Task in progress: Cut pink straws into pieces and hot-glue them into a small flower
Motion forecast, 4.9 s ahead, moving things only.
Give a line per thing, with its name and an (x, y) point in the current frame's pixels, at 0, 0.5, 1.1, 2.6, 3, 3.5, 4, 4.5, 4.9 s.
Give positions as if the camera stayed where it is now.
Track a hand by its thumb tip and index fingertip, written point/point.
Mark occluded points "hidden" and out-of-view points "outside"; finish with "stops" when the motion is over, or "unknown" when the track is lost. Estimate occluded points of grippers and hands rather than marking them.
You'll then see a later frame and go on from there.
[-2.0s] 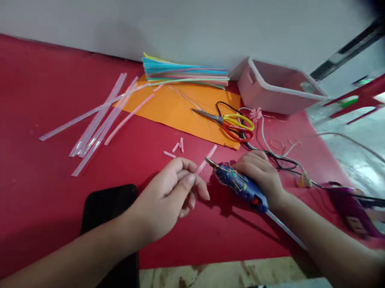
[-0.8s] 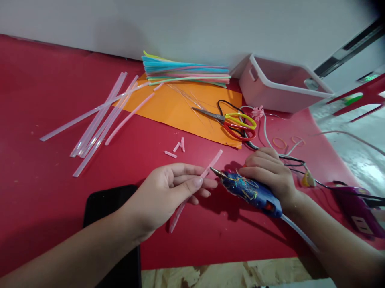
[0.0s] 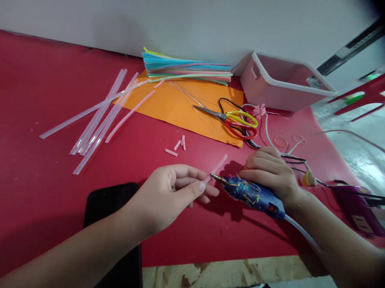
translucent pink straw: (198, 189) (197, 188) (197, 189) (214, 188) (214, 192) (212, 194) (197, 172) (194, 165) (208, 175)
blue hot glue gun: (253, 196) (254, 192) (257, 186) (233, 175) (233, 175) (233, 175) (231, 175) (245, 165) (255, 202)
left hand: (208, 184)/(208, 185) (208, 182)/(211, 183) (208, 182)/(209, 184) (211, 188)/(214, 188) (212, 197)/(213, 194) (215, 193)/(213, 190) (199, 172)/(192, 168) (193, 166)/(177, 166) (204, 182)/(184, 179)
right hand: (243, 181)/(239, 180) (244, 177)/(240, 177) (248, 172)/(241, 173) (244, 185)/(239, 176) (241, 178)/(239, 180) (244, 172)/(239, 177) (251, 171)/(232, 157) (247, 175)/(245, 161) (241, 186)/(235, 186)

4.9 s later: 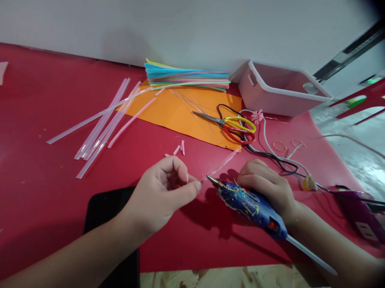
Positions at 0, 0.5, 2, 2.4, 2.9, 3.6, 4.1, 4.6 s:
translucent pink straw: (206, 179) (208, 182) (212, 181) (203, 180) (204, 180) (202, 182) (182, 155) (170, 159)
blue hot glue gun: (253, 207) (256, 207) (265, 205) (268, 206) (253, 202) (260, 189) (241, 182) (239, 193)
left hand: (202, 187)/(182, 183) (203, 190)/(182, 184) (204, 186)/(183, 189) (202, 186)/(177, 183) (202, 185)/(177, 187) (202, 183)/(179, 187) (186, 159)/(178, 159) (177, 152)/(170, 146)
right hand: (239, 191)/(234, 191) (241, 193)/(236, 190) (247, 188)/(244, 189) (248, 188)/(246, 188) (242, 187)/(239, 186) (247, 178)/(248, 178) (254, 183)/(239, 171) (250, 135)/(242, 127)

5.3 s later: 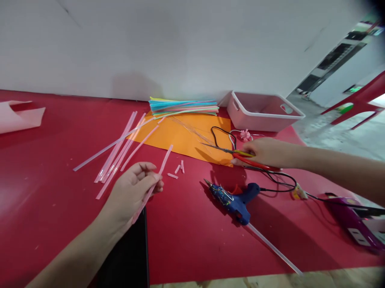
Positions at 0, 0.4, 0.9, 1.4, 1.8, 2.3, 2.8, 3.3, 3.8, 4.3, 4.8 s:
translucent pink straw: (154, 183) (160, 189) (162, 192) (162, 194) (167, 198) (164, 195) (164, 195) (163, 197) (160, 200) (159, 198) (162, 188)
scissors with red and yellow handles: (239, 154) (237, 166) (233, 189) (228, 191) (221, 190) (215, 184) (211, 185) (210, 184) (209, 184) (215, 171) (221, 147)
left hand: (163, 176)/(151, 171) (168, 181)/(156, 179) (169, 186)/(160, 181) (171, 186)/(161, 182) (174, 189)/(163, 185) (174, 187)/(162, 184) (174, 186)/(162, 184) (174, 186)/(162, 184) (173, 187)/(160, 184) (171, 185)/(157, 183) (167, 177)/(158, 177)

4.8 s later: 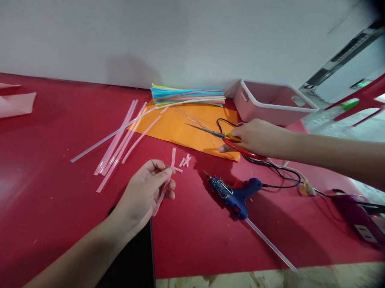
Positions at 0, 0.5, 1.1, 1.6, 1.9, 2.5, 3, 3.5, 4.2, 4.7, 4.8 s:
translucent pink straw: (167, 182) (175, 189) (195, 173) (189, 171) (180, 164) (190, 175) (194, 172) (196, 169) stops
blue hot glue gun: (233, 198) (233, 198) (233, 198) (233, 198) (240, 208) (241, 195) (236, 194) (232, 195) stops
scissors with red and yellow handles: (230, 139) (222, 138) (227, 138) stops
left hand: (173, 170)/(162, 170) (181, 174)/(174, 172) (205, 175)/(198, 172) (193, 171)/(184, 176) (184, 168)/(180, 168) (197, 178)/(188, 175) (193, 176)/(184, 173) (191, 175)/(182, 173) (192, 178)/(181, 177) stops
right hand: (217, 147)/(239, 148) (217, 145)/(223, 146) (194, 144)/(199, 153) (256, 188)/(236, 172) (267, 207)/(238, 187) (231, 187)/(228, 184) (229, 198)/(222, 185) (223, 194)/(220, 184) (223, 187)/(220, 183) stops

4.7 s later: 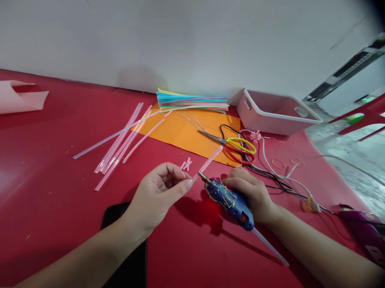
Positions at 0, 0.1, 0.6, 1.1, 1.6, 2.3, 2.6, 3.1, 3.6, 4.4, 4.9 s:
blue hot glue gun: (230, 202) (231, 203) (232, 203) (232, 203) (234, 201) (234, 197) (252, 205) (231, 204) stops
right hand: (224, 193)/(221, 190) (224, 193)/(221, 190) (224, 195)/(222, 191) (224, 194)/(222, 190) (226, 193)/(222, 189) (226, 189)/(224, 187) (236, 190)/(232, 191) (223, 197)/(221, 192) (224, 196)/(221, 192) stops

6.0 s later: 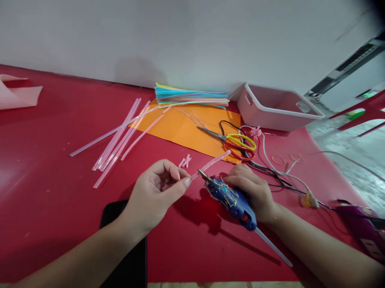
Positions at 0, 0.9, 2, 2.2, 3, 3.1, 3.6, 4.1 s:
blue hot glue gun: (232, 202) (231, 201) (230, 203) (230, 202) (230, 199) (230, 199) (230, 198) (230, 194)
left hand: (188, 177)/(175, 183) (188, 179)/(174, 183) (188, 178)/(170, 183) (188, 178)/(170, 183) (188, 179)/(165, 185) (188, 178)/(165, 185) (187, 179)/(164, 186) (184, 176)/(161, 185)

